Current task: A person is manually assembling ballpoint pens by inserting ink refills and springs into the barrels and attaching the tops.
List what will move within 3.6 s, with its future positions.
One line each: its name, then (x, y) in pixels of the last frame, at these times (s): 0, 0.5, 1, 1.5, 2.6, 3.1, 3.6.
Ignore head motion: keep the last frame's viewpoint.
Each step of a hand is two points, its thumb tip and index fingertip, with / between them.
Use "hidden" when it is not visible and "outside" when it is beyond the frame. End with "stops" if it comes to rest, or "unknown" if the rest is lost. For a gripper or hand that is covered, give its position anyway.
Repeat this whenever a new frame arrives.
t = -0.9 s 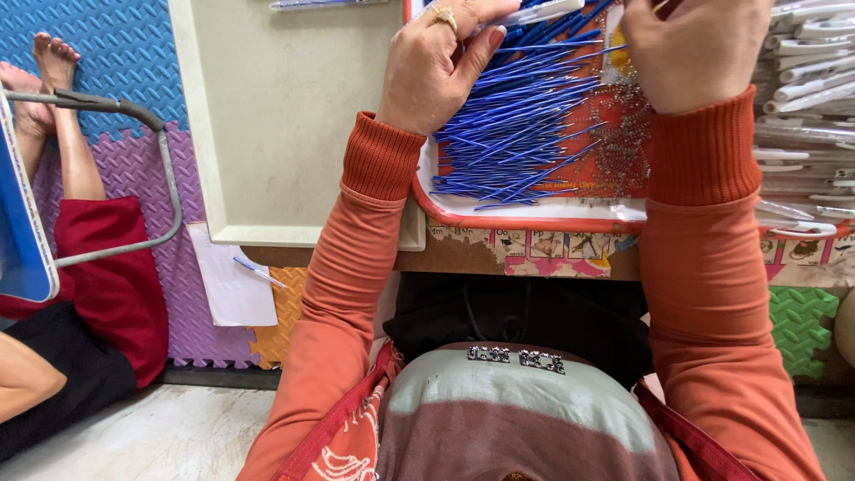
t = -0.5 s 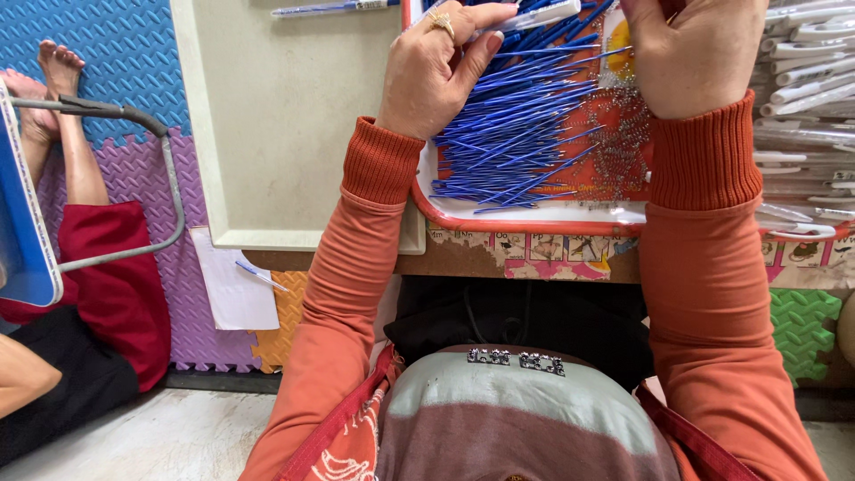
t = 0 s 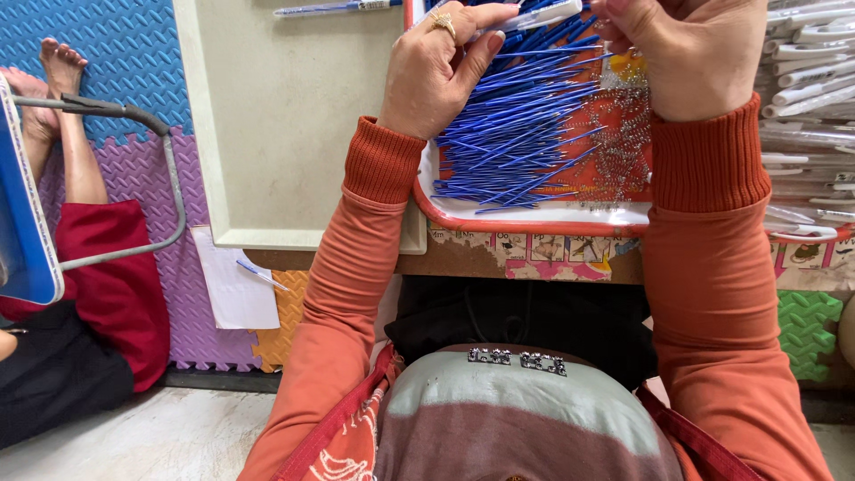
white pen with blue refill: (534, 17) (537, 18) (538, 18) (505, 8) (424, 22) stops
white pen barrel with clip: hidden hidden hidden (574, 27) (509, 41) (522, 43) (527, 18)
left hand: (496, 39)/(509, 9) (496, 38)/(508, 9) (496, 36)/(511, 10) (486, 31)/(488, 17) (517, 51)/(517, 35) (522, 58)/(520, 21) (502, 47)/(518, 16)
right hand: outside/(607, 14) outside/(606, 9) outside/(603, 18) (576, 26)/(576, 27) (550, 48)/(550, 32) (583, 3)/(582, 29) outside/(605, 6)

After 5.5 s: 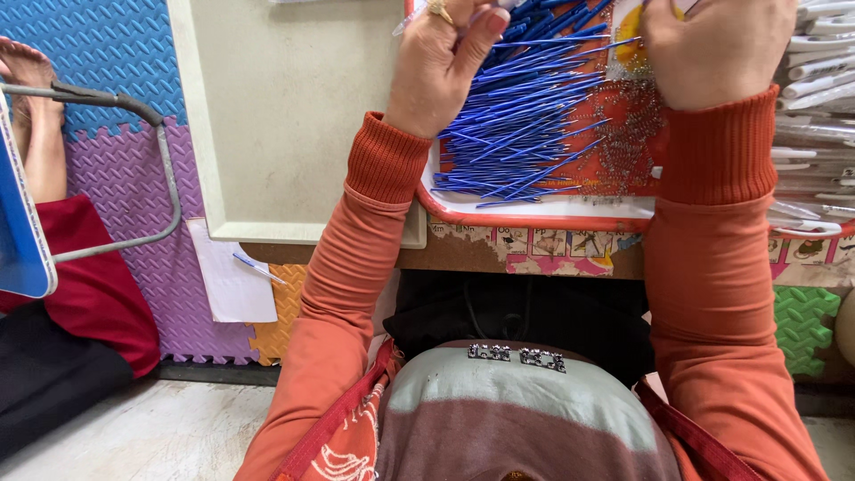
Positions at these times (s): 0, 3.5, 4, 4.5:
white pen barrel with clip: (506, 4) (539, 9) stops
left hand: (498, 24)/outside (507, 37)/(524, 1) stops

